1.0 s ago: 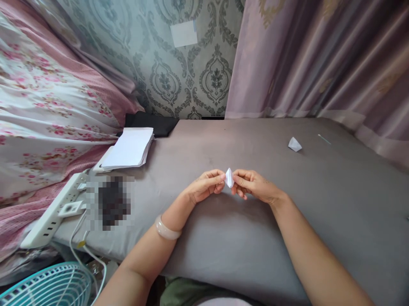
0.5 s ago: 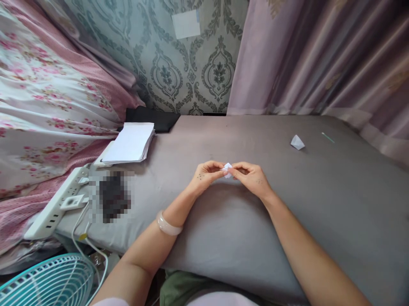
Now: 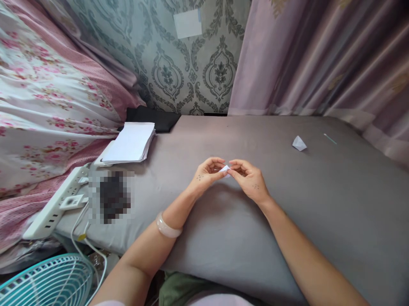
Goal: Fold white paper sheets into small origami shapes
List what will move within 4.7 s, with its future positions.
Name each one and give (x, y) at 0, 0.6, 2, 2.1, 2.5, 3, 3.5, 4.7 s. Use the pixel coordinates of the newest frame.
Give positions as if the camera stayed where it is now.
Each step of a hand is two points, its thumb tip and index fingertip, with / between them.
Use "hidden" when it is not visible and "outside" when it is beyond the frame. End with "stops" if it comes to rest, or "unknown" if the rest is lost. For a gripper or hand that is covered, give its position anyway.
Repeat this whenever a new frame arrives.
small white folded origami paper: (225, 169) (222, 170) (230, 180) stops
left hand: (228, 173)/(224, 163) (220, 165)/(216, 160) (228, 184)/(230, 183) (229, 184)/(230, 185) (229, 185)/(230, 185) (229, 183)/(230, 185) (226, 180)/(226, 181) (226, 178)/(226, 180)
right hand: (228, 170)/(229, 164) (223, 171)/(220, 176) (231, 175)/(234, 184) (230, 176)/(233, 183) (236, 181)/(230, 181) (235, 186)/(230, 183) (235, 182)/(231, 184) (235, 179)/(234, 182)

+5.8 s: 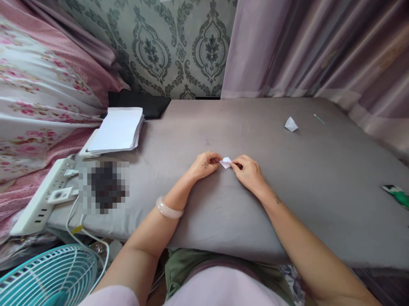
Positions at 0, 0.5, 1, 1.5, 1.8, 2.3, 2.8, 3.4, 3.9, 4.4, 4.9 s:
left hand: (217, 165)/(223, 163) (224, 165)/(225, 165) (223, 161)/(223, 163) (223, 160)/(221, 163) (223, 161)/(220, 164) (222, 160)/(226, 160) (223, 160)/(226, 161) (223, 159)/(221, 163) (222, 160)/(219, 163) (226, 152)/(223, 157) (231, 156)/(227, 160)
right hand: (232, 164)/(230, 166) (231, 167)/(228, 167) (231, 161)/(230, 166) (231, 160)/(231, 164) (230, 160)/(232, 163) (236, 159)/(235, 159) (233, 168)/(226, 161) (231, 168)/(225, 160) (230, 162)/(225, 161) (232, 157)/(229, 161) (231, 156)/(232, 168)

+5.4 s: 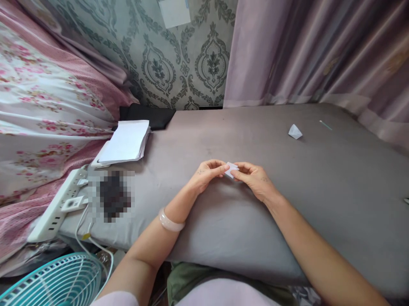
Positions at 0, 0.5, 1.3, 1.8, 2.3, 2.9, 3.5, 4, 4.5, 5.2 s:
small white folded origami paper: (231, 169) (233, 167) (228, 169) (227, 169) (227, 169) (227, 169) (227, 169) (230, 160) (236, 164) (237, 167)
right hand: (231, 171)/(230, 167) (231, 168)/(232, 166) (230, 175)/(228, 174) (231, 170)/(230, 173) (230, 169)/(233, 173) (233, 174)/(224, 171) (233, 176)/(224, 171) (237, 164)/(237, 158) (237, 167)/(235, 165) (239, 169)/(240, 172)

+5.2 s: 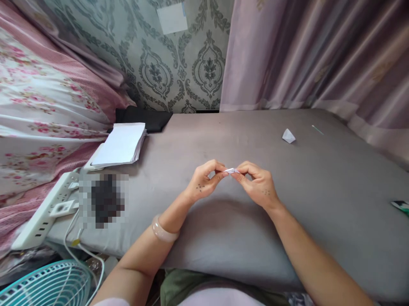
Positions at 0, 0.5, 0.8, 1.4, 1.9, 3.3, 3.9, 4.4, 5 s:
left hand: (228, 174)/(227, 173) (222, 176)/(223, 174) (223, 177)/(225, 171) (224, 176)/(227, 175) (226, 176)/(228, 177) (217, 174)/(218, 177) (217, 177)/(221, 175) stops
right hand: (232, 173)/(233, 176) (228, 176)/(224, 172) (227, 179)/(224, 172) (227, 176)/(226, 177) (228, 176)/(226, 179) (236, 178)/(231, 179) (233, 178)/(228, 175) stops

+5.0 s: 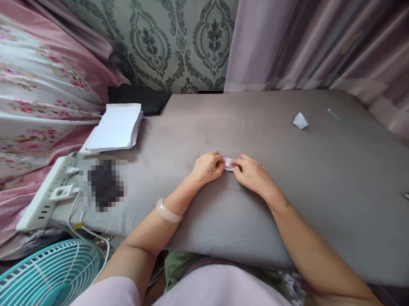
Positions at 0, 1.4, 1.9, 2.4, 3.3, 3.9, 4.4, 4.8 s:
small white folded origami paper: (229, 164) (216, 161) (215, 160) (220, 162) (221, 159) (216, 159) (214, 162) (217, 159)
left hand: (220, 163)/(226, 165) (216, 157)/(217, 154) (216, 157)/(217, 154) (220, 157)/(223, 156) (220, 155)/(224, 154) (217, 147)/(219, 152) (213, 149)/(215, 149) (217, 151)/(220, 148)
right hand: (237, 166)/(229, 165) (218, 173)/(215, 172) (220, 173)/(219, 175) (223, 168)/(223, 170) (221, 167)/(220, 167) (222, 170)/(218, 168) (220, 173)/(217, 175) (223, 170)/(220, 171)

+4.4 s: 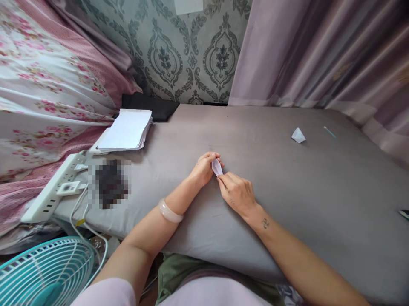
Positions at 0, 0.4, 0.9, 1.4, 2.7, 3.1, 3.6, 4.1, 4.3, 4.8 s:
small white folded origami paper: (217, 167) (220, 165) (220, 166) (282, 136) (288, 133) stops
left hand: (216, 156)/(218, 156) (220, 158)/(223, 155) (219, 162)/(220, 154) (221, 156)/(218, 154) (221, 156)/(220, 157) (220, 156)/(220, 158) (146, 147)/(152, 140) (132, 151)/(134, 138) (132, 149)/(134, 139) (129, 145)/(131, 142)
right hand: (222, 178)/(219, 181) (225, 176)/(222, 177) (223, 178)/(220, 180) (285, 144)/(280, 144) (244, 164)/(239, 163) (220, 174)/(215, 172) (217, 172)/(215, 170) stops

